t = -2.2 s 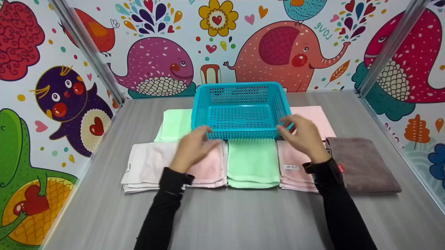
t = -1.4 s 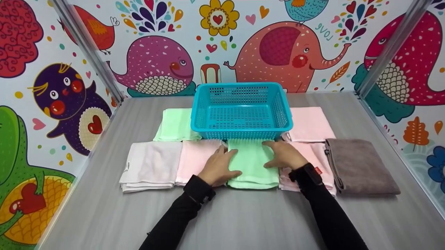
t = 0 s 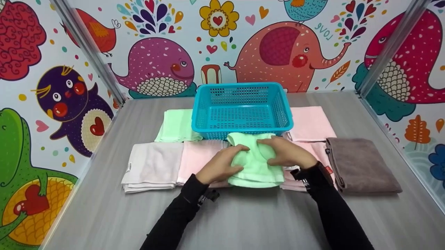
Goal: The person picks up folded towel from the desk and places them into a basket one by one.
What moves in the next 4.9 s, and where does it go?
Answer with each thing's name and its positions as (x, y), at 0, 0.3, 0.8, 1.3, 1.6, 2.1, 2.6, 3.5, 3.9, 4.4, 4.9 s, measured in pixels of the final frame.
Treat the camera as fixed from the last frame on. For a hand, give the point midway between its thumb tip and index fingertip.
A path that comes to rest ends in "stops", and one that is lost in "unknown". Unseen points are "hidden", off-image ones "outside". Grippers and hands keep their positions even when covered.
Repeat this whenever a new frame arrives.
folded green towel: (254, 160) (257, 157) (250, 135) (240, 102) (237, 98) (226, 107) (224, 117) stops
left hand: (246, 162) (246, 158) (239, 136) (226, 103) (224, 99) (213, 109) (211, 118) (211, 128) (215, 125) (216, 114) (192, 157)
right hand: (263, 155) (264, 150) (260, 129) (251, 97) (248, 92) (236, 106) (235, 122) (238, 126) (239, 124) (237, 117) (248, 133)

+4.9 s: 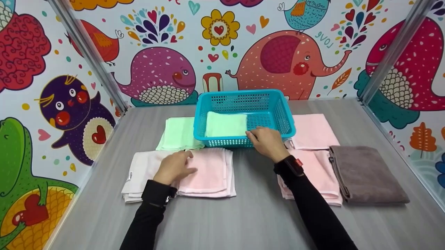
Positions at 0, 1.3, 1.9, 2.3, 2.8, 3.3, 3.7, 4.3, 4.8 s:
folded pink towel: (207, 172) (249, 175) (247, 175) (247, 175) (247, 175) (249, 173) (250, 164) (246, 148) (244, 130)
left hand: (193, 166) (237, 170) (234, 169) (236, 169) (237, 171) (239, 167) (239, 157) (238, 141) (235, 122)
right hand: (250, 141) (250, 136) (256, 165) (254, 167) (252, 169) (253, 169) (254, 157) (254, 141) (256, 123)

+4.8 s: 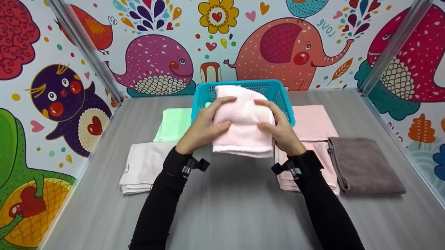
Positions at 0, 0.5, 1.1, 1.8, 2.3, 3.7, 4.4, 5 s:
folded pink towel: (243, 122) (236, 105) (227, 98) (224, 113) stops
folded off-white towel: (146, 167) (146, 167) (146, 167) (146, 167) (146, 167) (146, 167) (157, 164) (170, 166)
left hand: (234, 113) (222, 99) (215, 94) (214, 119) (214, 121) (199, 105) (144, 157) (159, 160)
right hand: (255, 115) (246, 98) (232, 95) (234, 118) (236, 121) (235, 113) (250, 132) (250, 132)

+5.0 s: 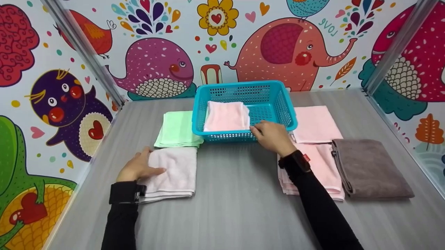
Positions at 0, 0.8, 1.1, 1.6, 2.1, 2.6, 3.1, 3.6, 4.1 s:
folded off-white towel: (169, 173) (209, 174) (226, 173) (246, 174) (247, 174) (245, 173) stops
left hand: (159, 164) (195, 158) (210, 157) (230, 159) (232, 158) (220, 159) (223, 163) (227, 163) (223, 159)
right hand: (252, 134) (252, 135) (252, 135) (252, 134) (257, 125) (261, 153) (261, 160) stops

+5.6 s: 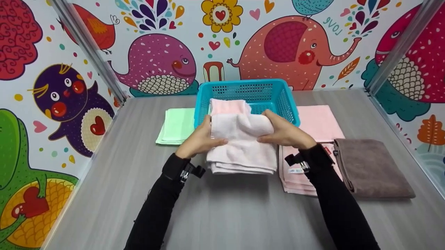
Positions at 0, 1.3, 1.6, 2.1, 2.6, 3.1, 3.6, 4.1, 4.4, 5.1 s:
folded off-white towel: (242, 143) (228, 104) (227, 107) (228, 111) stops
folded green towel: (176, 126) (176, 126) (176, 126) (176, 126) (176, 126) (176, 126) (176, 126) (176, 126) (185, 126) (187, 150)
left hand: (221, 130) (205, 97) (209, 101) (214, 114) (217, 116) (217, 116) (213, 104) (182, 125) (182, 132) (179, 157)
right hand: (258, 133) (247, 92) (244, 97) (240, 111) (240, 114) (240, 113) (240, 109) (249, 127) stops

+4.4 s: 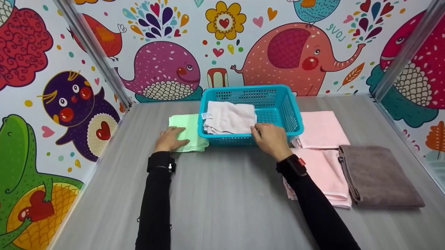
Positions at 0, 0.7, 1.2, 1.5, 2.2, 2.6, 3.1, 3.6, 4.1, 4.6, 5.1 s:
folded green towel: (186, 133) (186, 156) (190, 173) (208, 177) (249, 176) (250, 176) (248, 175) (248, 177) (249, 176) (249, 173) (248, 169)
left hand: (186, 137) (183, 162) (185, 180) (201, 185) (241, 184) (238, 178) (222, 166) (234, 172) (235, 171) (233, 167) (231, 162)
right hand: (254, 135) (254, 135) (254, 136) (254, 135) (253, 133) (251, 142) (258, 163) (253, 169) (254, 169) (255, 166) (254, 162)

